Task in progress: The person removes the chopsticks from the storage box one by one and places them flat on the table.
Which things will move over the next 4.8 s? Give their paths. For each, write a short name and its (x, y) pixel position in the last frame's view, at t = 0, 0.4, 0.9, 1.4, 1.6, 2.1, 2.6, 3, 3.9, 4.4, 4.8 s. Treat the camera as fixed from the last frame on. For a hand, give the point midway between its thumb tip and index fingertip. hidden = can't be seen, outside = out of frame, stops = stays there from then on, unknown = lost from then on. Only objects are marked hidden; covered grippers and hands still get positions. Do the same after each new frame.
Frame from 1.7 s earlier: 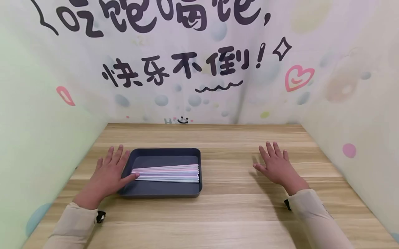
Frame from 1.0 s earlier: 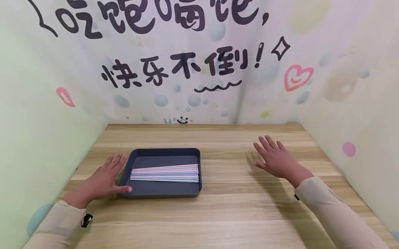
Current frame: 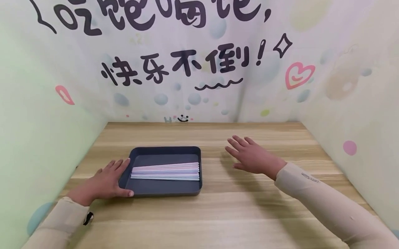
right hand: (229, 158) (224, 158) (218, 157) (205, 156) (199, 157) (188, 157) (181, 160) (171, 160) (164, 159) (165, 162) (167, 163)

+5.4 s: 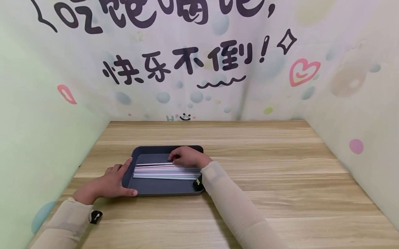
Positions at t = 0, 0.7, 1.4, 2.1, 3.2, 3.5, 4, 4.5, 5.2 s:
pink chopstick: (169, 163) (170, 163) (170, 162) (167, 160) (178, 156) (189, 157) (210, 159) (226, 162) (241, 176)
right hand: (170, 161) (171, 162) (171, 162) (169, 160) (183, 155) (194, 157) (213, 160) (229, 163) (244, 176)

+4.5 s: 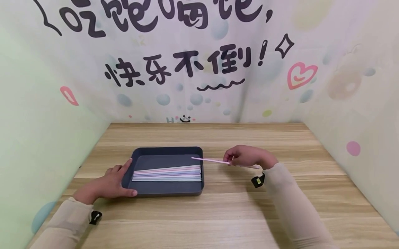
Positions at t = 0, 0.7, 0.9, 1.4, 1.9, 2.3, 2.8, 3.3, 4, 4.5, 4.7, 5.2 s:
pink chopstick: (225, 163) (240, 177) (242, 180) (245, 187) stops
right hand: (228, 164) (243, 177) (245, 180) (248, 187) (247, 189) (247, 189) (247, 189) (246, 186) (222, 166) (201, 162) (195, 163) (181, 161)

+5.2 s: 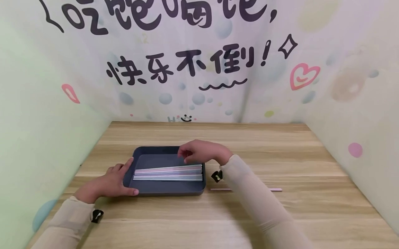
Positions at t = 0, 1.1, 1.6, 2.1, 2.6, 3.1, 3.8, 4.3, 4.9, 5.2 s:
right hand: (183, 161) (164, 166) (166, 166) (167, 167) (169, 165) (168, 165) (168, 165) (167, 165) stops

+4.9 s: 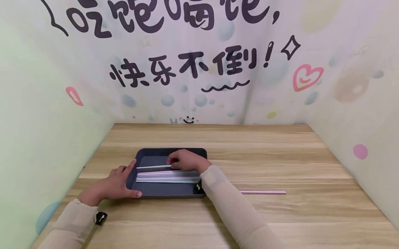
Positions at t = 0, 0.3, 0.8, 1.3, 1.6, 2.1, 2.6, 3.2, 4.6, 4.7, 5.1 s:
pale green chopstick: (170, 166) (169, 167) (169, 163) (187, 162) (201, 163) (217, 163) (229, 167) (243, 173) (249, 186) stops
right hand: (170, 166) (168, 166) (169, 163) (188, 162) (202, 162) (218, 163) (229, 167) (243, 173) (250, 186) stops

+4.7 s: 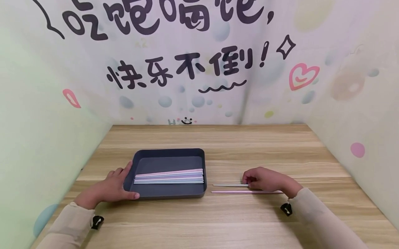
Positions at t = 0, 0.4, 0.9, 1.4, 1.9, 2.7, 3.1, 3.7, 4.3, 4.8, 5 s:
right hand: (247, 185) (247, 184) (247, 184) (246, 183) (244, 181) (221, 171) (205, 172) (187, 171) (170, 167) (164, 168) (165, 170)

